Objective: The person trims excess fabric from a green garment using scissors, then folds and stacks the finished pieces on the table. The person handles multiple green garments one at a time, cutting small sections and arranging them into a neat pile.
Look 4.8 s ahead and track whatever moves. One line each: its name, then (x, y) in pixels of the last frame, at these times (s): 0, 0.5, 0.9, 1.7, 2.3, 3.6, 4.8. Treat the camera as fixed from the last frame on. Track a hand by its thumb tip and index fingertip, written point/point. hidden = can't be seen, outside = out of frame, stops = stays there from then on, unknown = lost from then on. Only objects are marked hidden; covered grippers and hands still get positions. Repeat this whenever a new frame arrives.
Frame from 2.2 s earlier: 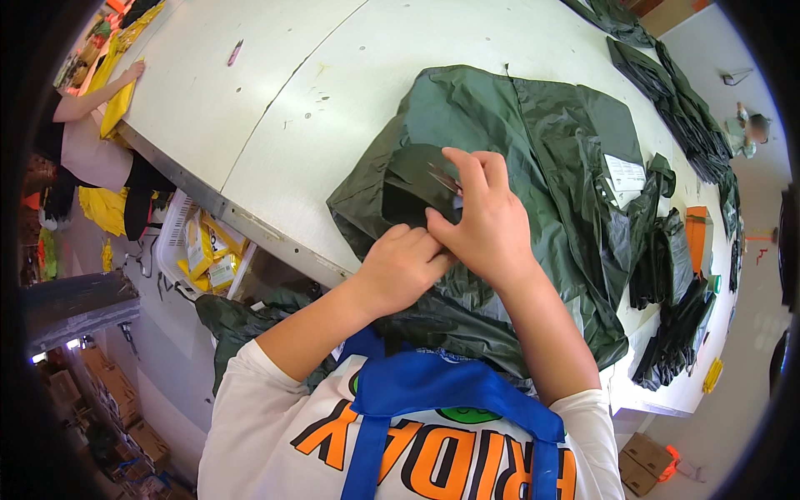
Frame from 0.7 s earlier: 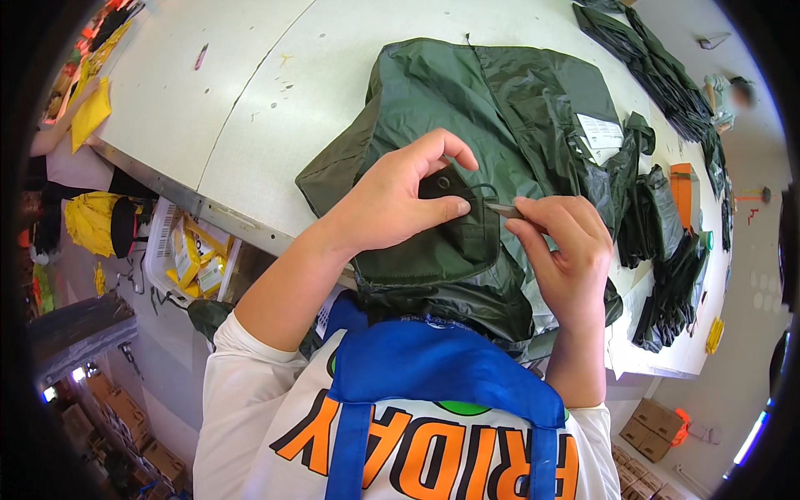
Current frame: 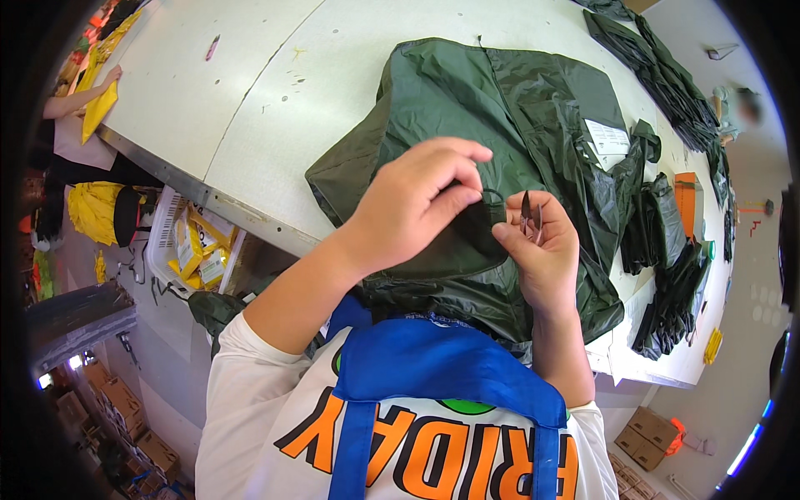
dark green rain jacket: (498, 175) (488, 173) (479, 184) (463, 186) (450, 178) (451, 186) (523, 225)
small metal thread snips: (531, 219) (535, 214) (538, 216) (492, 236) (503, 190) (542, 168) (626, 215)
left hand: (465, 192)/(464, 186) (468, 196)/(458, 176) (342, 93)/(326, 75) (354, 204)/(367, 144) (371, 227)/(390, 153) (261, 193)/(266, 172) (534, 185)/(556, 114)
right hand: (496, 229)/(510, 202) (496, 228)/(507, 200) (502, 235)/(511, 205) (465, 259)/(471, 210) (454, 198)/(456, 197) (542, 173)/(543, 168) (603, 221)/(599, 205)

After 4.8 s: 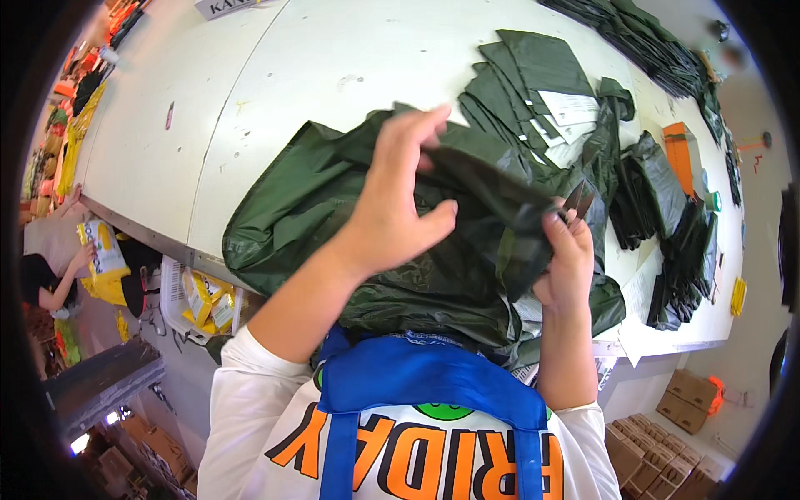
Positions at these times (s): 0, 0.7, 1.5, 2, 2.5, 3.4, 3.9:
dark green rain jacket: (438, 250) (484, 254) (463, 253) (471, 244) (456, 242) (444, 247) (436, 238)
small metal thread snips: (575, 206) (660, 257) hidden hidden (598, 181) hidden hidden
left hand: (445, 202)/(445, 116) (413, 233)/(431, 193) (403, 201)/(405, 200) (408, 161)/(406, 132) (432, 178)/(446, 165) (298, 270)/(297, 241) (403, 204)/(359, 148)
right hand: (547, 219)/(538, 202) (634, 271)/(628, 235) (723, 237)/(714, 214) (737, 185)/(725, 161) (576, 184)/(581, 167) (588, 150)/(578, 166) (518, 207)/(517, 198)

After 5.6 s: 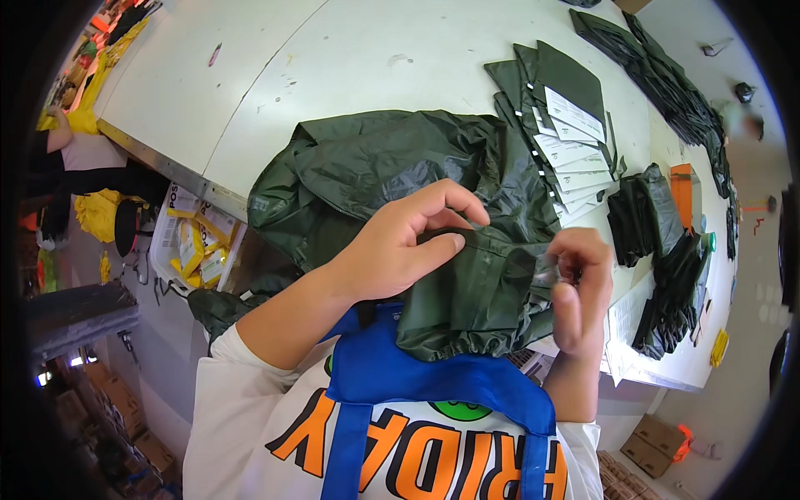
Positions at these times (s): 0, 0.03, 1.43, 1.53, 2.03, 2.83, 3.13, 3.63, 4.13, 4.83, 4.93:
dark green rain jacket: (419, 175) (418, 172) (387, 185) (389, 186) (388, 178) (418, 210) (390, 203) (361, 229) (370, 228) (386, 223) (388, 225)
small metal thread snips: (554, 270) (538, 267) (545, 259) (567, 240) (554, 224) (461, 177) (426, 162) (351, 165) (398, 85) (505, 66) (527, 63)
left hand: (458, 245)/(482, 223) (458, 247)/(479, 230) (465, 265)/(480, 235) (472, 282)/(481, 244) (467, 242)/(460, 212) (320, 196)/(309, 194) (336, 188)/(340, 173) (371, 265)/(383, 246) (349, 193)/(333, 164) (331, 271)/(293, 249) (323, 268)/(295, 244)
right hand: (535, 276)/(545, 253) (528, 278)/(542, 254) (512, 253)/(537, 256) (524, 234)/(547, 240) (506, 227)/(531, 229) (618, 161)/(602, 154) (406, 163)/(398, 153) (365, 193)/(334, 179) (370, 129)/(367, 113) (485, 104)/(479, 87) (511, 97)/(507, 78)

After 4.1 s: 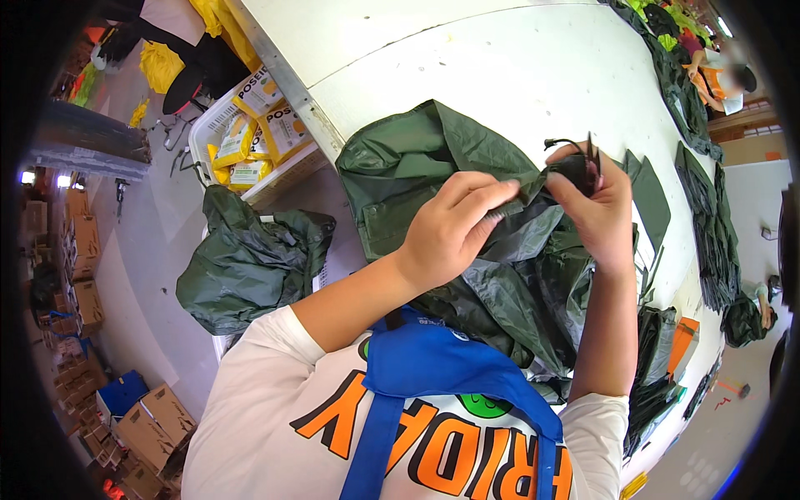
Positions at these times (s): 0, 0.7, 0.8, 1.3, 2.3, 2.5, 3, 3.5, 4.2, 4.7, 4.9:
dark green rain jacket: (500, 256) (479, 246) (479, 248) (483, 248) (501, 225) (498, 231) (531, 238) (517, 286) (547, 257) (565, 287) (564, 292)
small metal thread snips: (592, 165) (643, 189) (655, 195) (685, 235) (688, 248) (695, 254) (637, 257) (515, 261) (509, 252) (498, 270) (490, 271)
left hand: (495, 215)/(504, 185) (388, 252)/(364, 212) (383, 246)/(370, 209) (390, 223)/(389, 212) (418, 219)/(408, 191) (421, 211)/(413, 199) (328, 65)/(337, 38) (446, 184)/(470, 141) (494, 228)/(504, 201) (486, 230)/(495, 201) (484, 234)/(489, 209)
right hand: (549, 179)/(554, 165) (614, 207)/(614, 188) (631, 211)/(633, 193) (659, 242)/(659, 229) (671, 239)/(672, 228) (677, 247)/(677, 238) (773, 320)/(771, 309) (522, 277)/(507, 251) (488, 256)/(482, 242) (495, 283)/(481, 256) (491, 282)/(478, 254)

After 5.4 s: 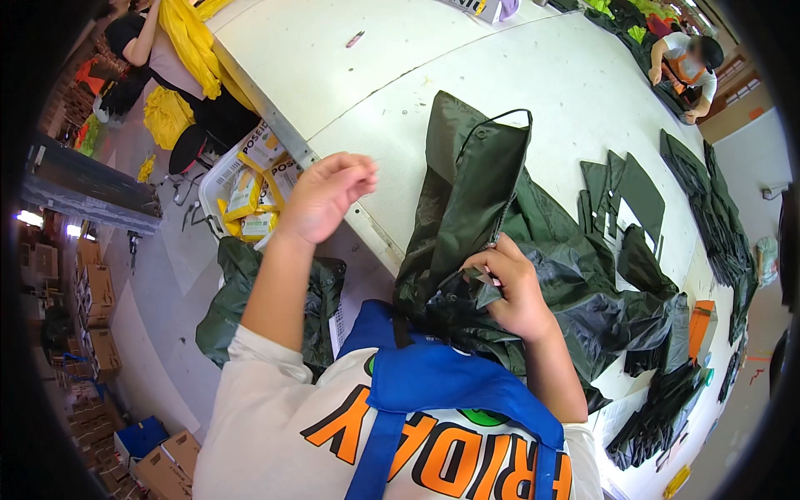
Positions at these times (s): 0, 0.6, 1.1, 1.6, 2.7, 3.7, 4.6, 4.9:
dark green rain jacket: (544, 275) (538, 281) (542, 284) (540, 280) (522, 269) (537, 250) (528, 278) (530, 284)
small metal thread snips: (488, 279) (470, 281) (461, 282) (458, 284) (467, 286) (462, 286) (575, 247) (563, 243)
left hand: (366, 177)/(372, 176) (466, 251)/(461, 235) (459, 239)/(458, 233) (463, 241)/(456, 235) (317, 208)/(320, 194) (465, 251)/(459, 231) (495, 232)/(495, 228) (498, 234)/(501, 230)
right hand: (486, 290)/(470, 267) (480, 293)/(467, 272) (473, 294)/(461, 272) (470, 294)/(463, 273) (471, 293)/(455, 275) (469, 296)/(451, 276) (523, 267)/(529, 253) (516, 263)/(523, 254)

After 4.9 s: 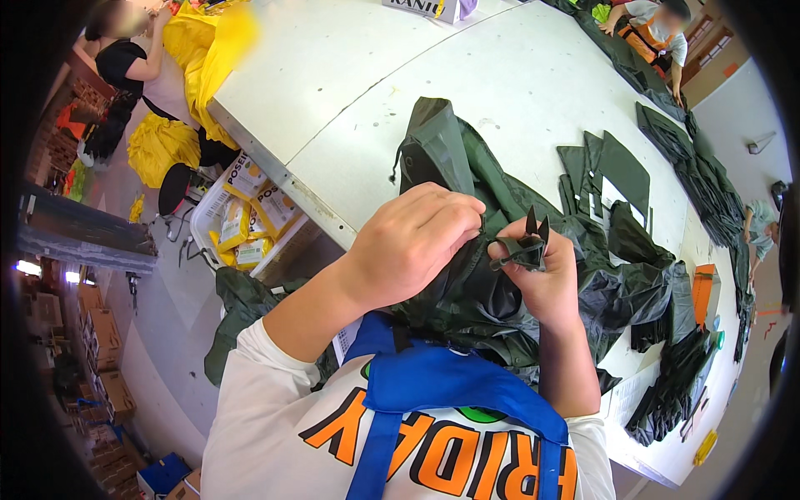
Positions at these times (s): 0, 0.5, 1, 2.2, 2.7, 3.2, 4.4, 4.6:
dark green rain jacket: (506, 275) (506, 277) (511, 276) (527, 247) (538, 251) (537, 253) (509, 273) (504, 276)
small metal thread snips: (536, 230) (543, 220) (549, 210) (507, 266) (505, 261) (504, 260) (522, 206) (493, 229)
left hand: (468, 231)/(467, 226) (475, 248)/(476, 243) (483, 247)/(488, 238) (469, 226)/(485, 205) (481, 229)/(487, 212) (485, 233)/(488, 218) (459, 287)/(449, 254) (455, 291)/(444, 260)
right hand: (492, 256)/(498, 247) (499, 246)/(506, 241) (511, 234)/(507, 235) (503, 281)/(524, 251) (504, 276)/(528, 255) (504, 276)/(524, 257) (503, 225)/(507, 196) (488, 246)/(492, 216)

